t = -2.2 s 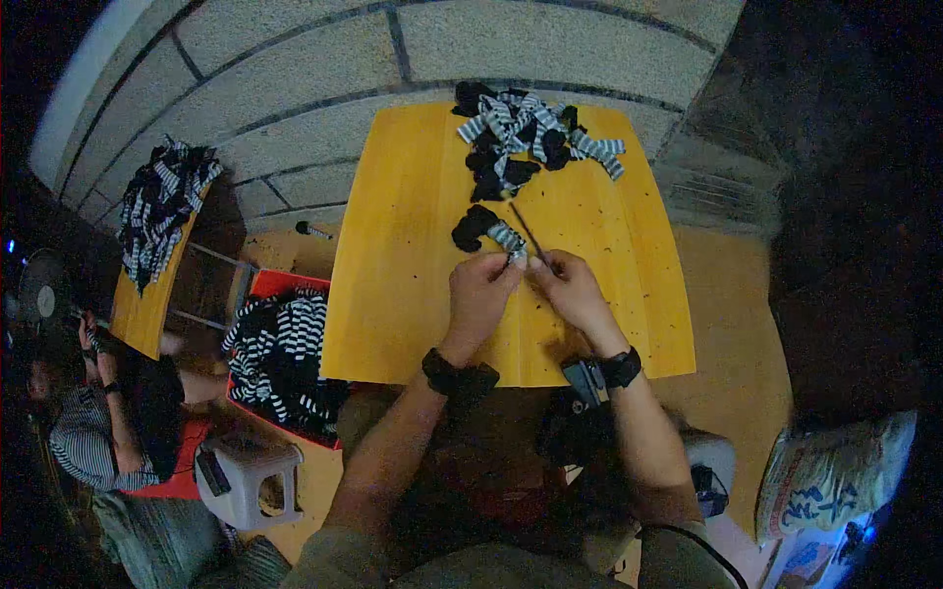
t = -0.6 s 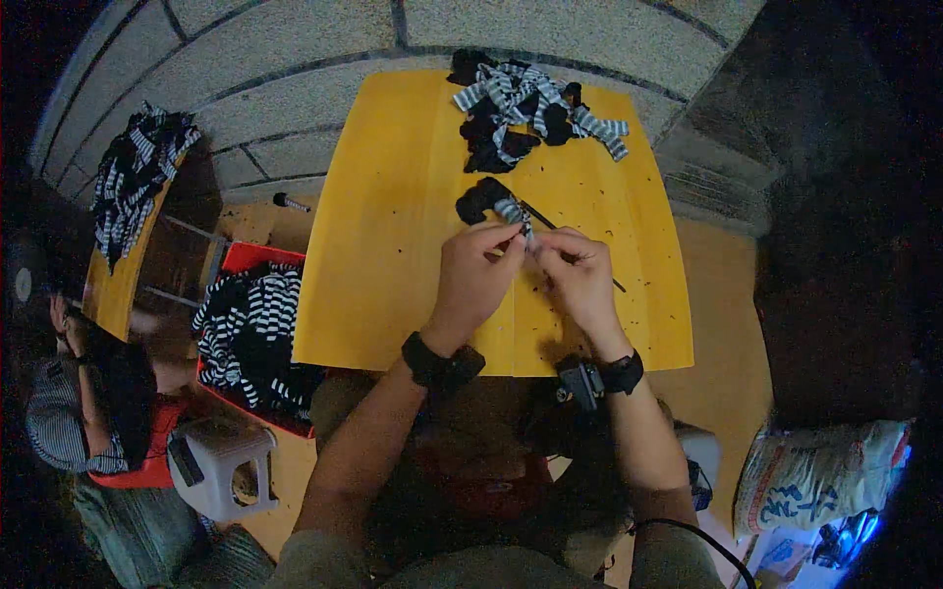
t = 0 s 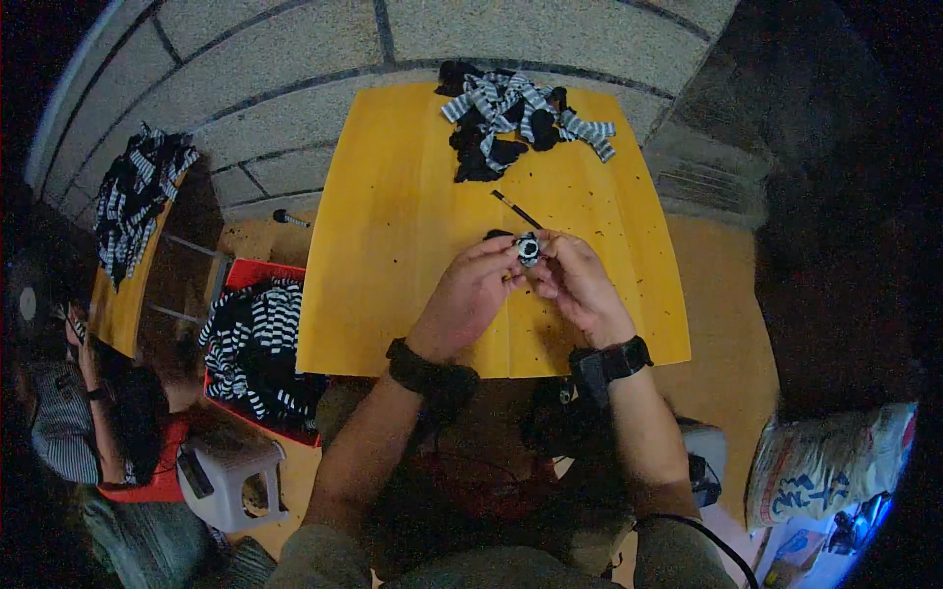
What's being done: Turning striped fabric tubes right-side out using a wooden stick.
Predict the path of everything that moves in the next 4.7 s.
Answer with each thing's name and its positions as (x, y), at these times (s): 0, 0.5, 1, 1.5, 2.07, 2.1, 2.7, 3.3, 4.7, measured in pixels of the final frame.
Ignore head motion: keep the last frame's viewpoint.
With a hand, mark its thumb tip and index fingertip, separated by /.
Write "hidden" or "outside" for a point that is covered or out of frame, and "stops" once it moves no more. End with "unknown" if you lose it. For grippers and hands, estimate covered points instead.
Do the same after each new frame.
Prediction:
striped fabric tube with black end: (523, 247) (502, 230) (516, 241) (504, 230) (509, 245) (501, 241) (513, 248) (509, 267) (501, 251)
left hand: (510, 255)/(531, 244) (505, 241)/(508, 245) (502, 242)/(508, 246) (501, 244)/(502, 244) (499, 237)/(507, 244) (492, 235)/(501, 244) (498, 234)/(508, 242) (493, 233)/(503, 241) (493, 242)/(496, 235)
right hand: (547, 238)/(538, 241) (539, 239)/(529, 236) (552, 251)/(546, 251) (520, 252)/(519, 238) (529, 251)/(522, 247) (521, 249)/(515, 245) (541, 250)/(527, 248) (540, 263)/(524, 257) (536, 256)/(518, 246)

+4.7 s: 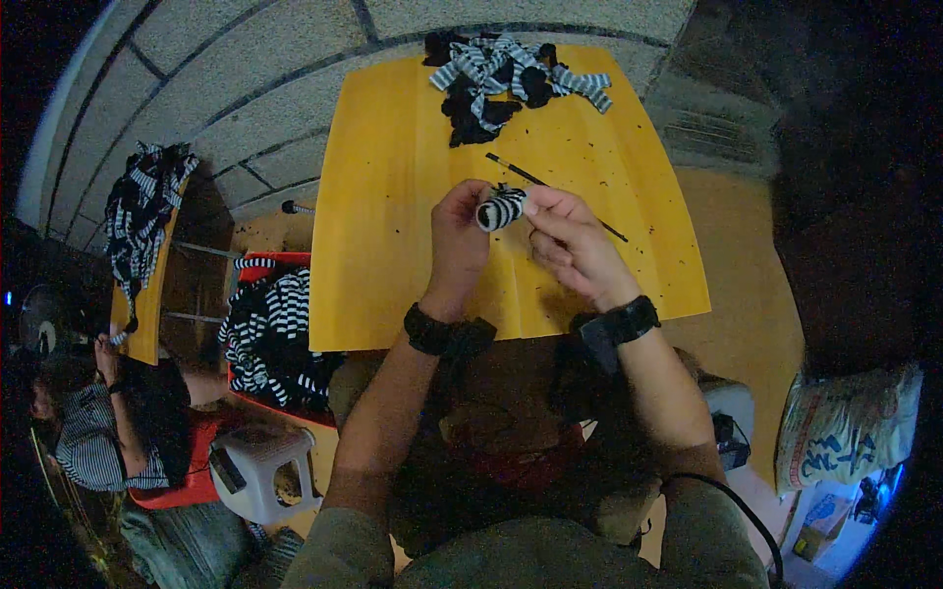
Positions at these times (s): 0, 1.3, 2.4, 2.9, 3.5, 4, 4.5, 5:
striped fabric tube with black end: (501, 208) (452, 197) (458, 208) (459, 197) (461, 200) (457, 197) (424, 175) (360, 193)
thin dark wooden stick: (557, 194) (557, 194) (557, 194) (557, 194) (557, 194) (557, 194) (546, 186) (514, 192)
left hand: (493, 200)/(495, 193) (464, 162)/(482, 196) (415, 159)/(441, 192) (460, 159)/(484, 189) (457, 157)/(487, 197) (411, 153)/(451, 180) (381, 155)/(402, 145) (308, 186)/(347, 163)
right hand: (535, 209)/(516, 201) (542, 191)/(499, 201) (582, 165)/(477, 168) (581, 157)/(477, 156) (587, 162)/(480, 162) (498, 195)/(489, 162) (576, 211)/(590, 192) (580, 215)/(573, 219)

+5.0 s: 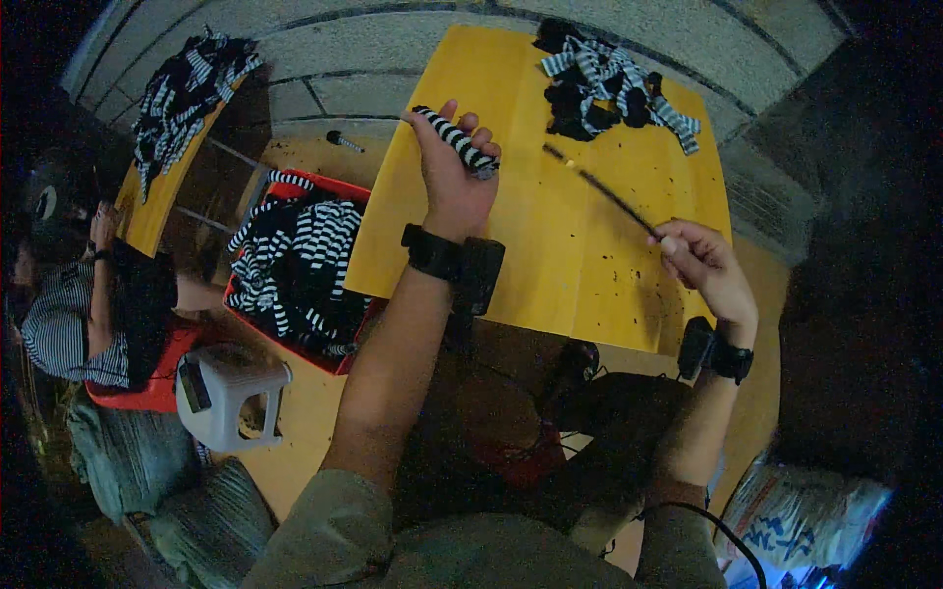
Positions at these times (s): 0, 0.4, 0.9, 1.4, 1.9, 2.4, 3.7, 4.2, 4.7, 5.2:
striped fabric tube with black end: (457, 141) (493, 142) (519, 129) (536, 160) (547, 152) (518, 153) (540, 131) (561, 138) (536, 149) (544, 139)
thin dark wooden stick: (613, 197) (556, 201) hidden hidden hidden (580, 218) hidden hidden hidden hidden
left hand: (405, 115)/(453, 108) (460, 102)/(497, 129) (522, 110)/(549, 146) (483, 103)/(519, 116) (475, 90)/(507, 87) (456, 89)/(486, 90) (488, 88)/(512, 82) (543, 102)/(563, 105) (463, 77)/(508, 85) (515, 95)/(545, 109)
right hand: (667, 240)/(656, 242) (587, 241)/(579, 243) (566, 209)/(566, 209) (584, 224)/(577, 221) (606, 222)/(599, 212) (590, 228)/(581, 240) (594, 224)/(590, 232) (590, 213)/(574, 217) (587, 225)/(574, 229) (588, 216)/(568, 230)

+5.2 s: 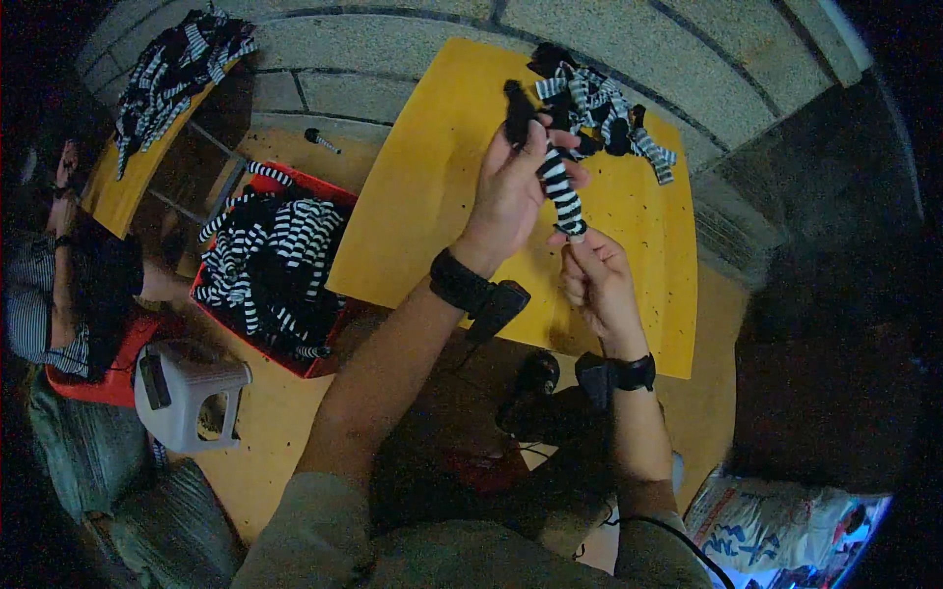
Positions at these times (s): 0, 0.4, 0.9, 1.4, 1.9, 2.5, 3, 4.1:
striped fabric tube with black end: (547, 163) (522, 154) (503, 161) (528, 169) (502, 173) (506, 175) (545, 175) (549, 164)
left hand: (527, 119)/(550, 136) (505, 104)/(513, 95) (474, 101)/(496, 154) (518, 108)/(530, 148) (461, 101)/(495, 154) (499, 107)/(516, 160) (561, 148)/(572, 191) (516, 124)/(514, 143)
right hand: (576, 238)/(556, 249) (601, 245)/(589, 251) (588, 249)/(574, 251) (585, 246)/(574, 248) (585, 254)/(578, 256) (568, 256)/(558, 256) (589, 241)/(581, 241) (580, 239)/(564, 254)

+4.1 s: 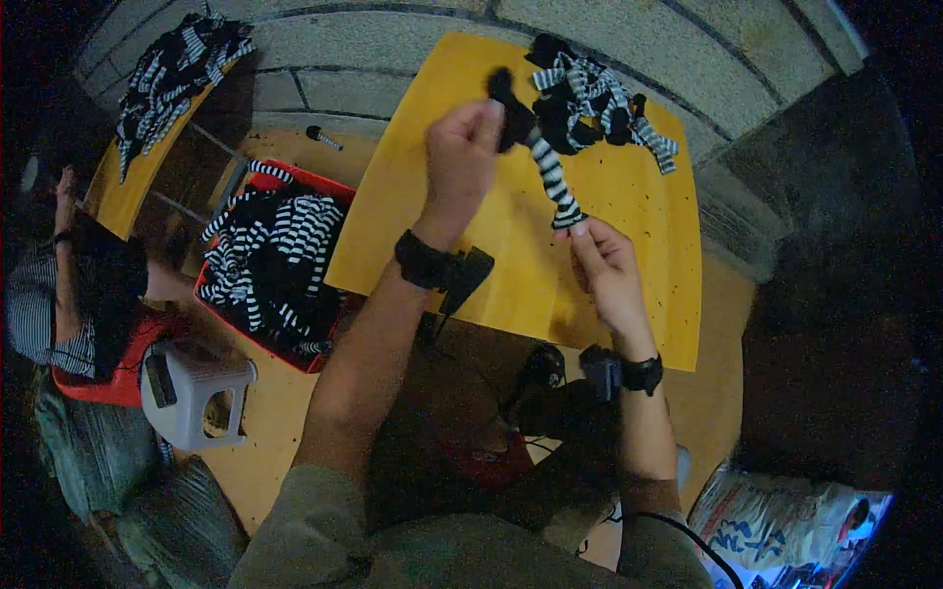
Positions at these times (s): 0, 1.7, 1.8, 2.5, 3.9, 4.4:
striped fabric tube with black end: (539, 152) (539, 160) (533, 158) (498, 134) (614, 213) (607, 203)
thin dark wooden stick: hidden hidden hidden (582, 197) (624, 209) (624, 209)
left hand: (505, 112)/(504, 132) (512, 112)/(544, 109) (509, 108)/(538, 107) (461, 96)/(490, 92) (565, 191)/(564, 181) (566, 213)/(572, 215)
right hand: (574, 227)/(559, 242) (570, 227)/(553, 237) (573, 229)/(557, 240) (610, 230)/(609, 222) (610, 205)/(596, 203) (646, 198)/(639, 200)

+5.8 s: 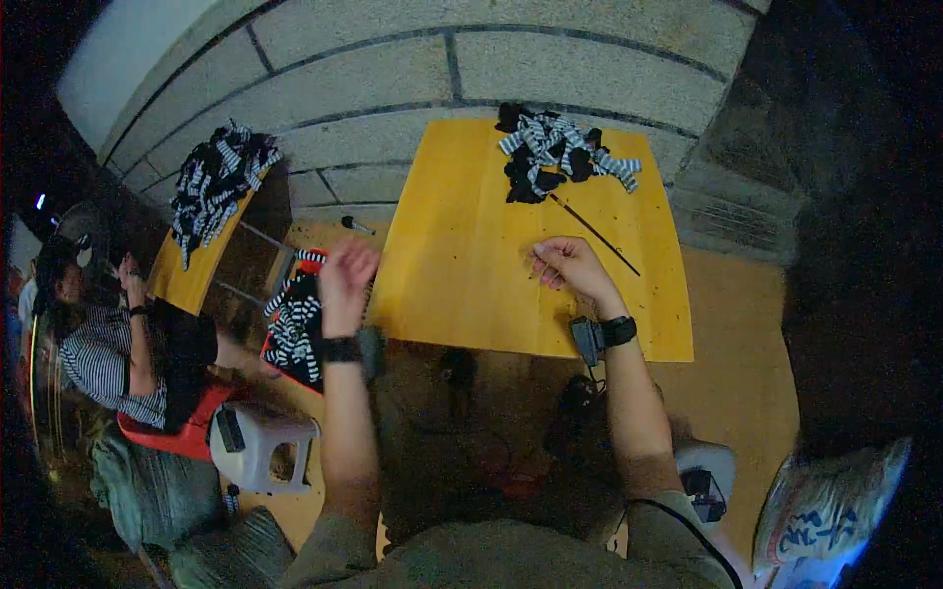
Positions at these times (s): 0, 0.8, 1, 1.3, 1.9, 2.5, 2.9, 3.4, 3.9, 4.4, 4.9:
striped fabric tube with black end: hidden (529, 217) (537, 252) (534, 254) (514, 237) (531, 246) (520, 247) (515, 246) (515, 234) (515, 245) (515, 249)
left hand: (343, 246)/(351, 238) (514, 217)/(518, 217) (518, 260)/(520, 258) (506, 241)/(513, 246) (514, 246)/(514, 233) (519, 248)/(522, 233) (510, 247)/(512, 242) (497, 244)/(510, 237) (508, 242)/(514, 251) (502, 240)/(512, 246) (499, 239)/(506, 247)
right hand: (538, 248)/(535, 261) (557, 227)/(546, 226) (556, 228)/(546, 225) (539, 246)/(540, 234) (517, 244)/(520, 239) (535, 241)/(530, 238) (527, 250)/(526, 242) (521, 251)/(522, 251) (537, 246)/(530, 241) (525, 248)/(522, 239) (524, 259)/(519, 243)

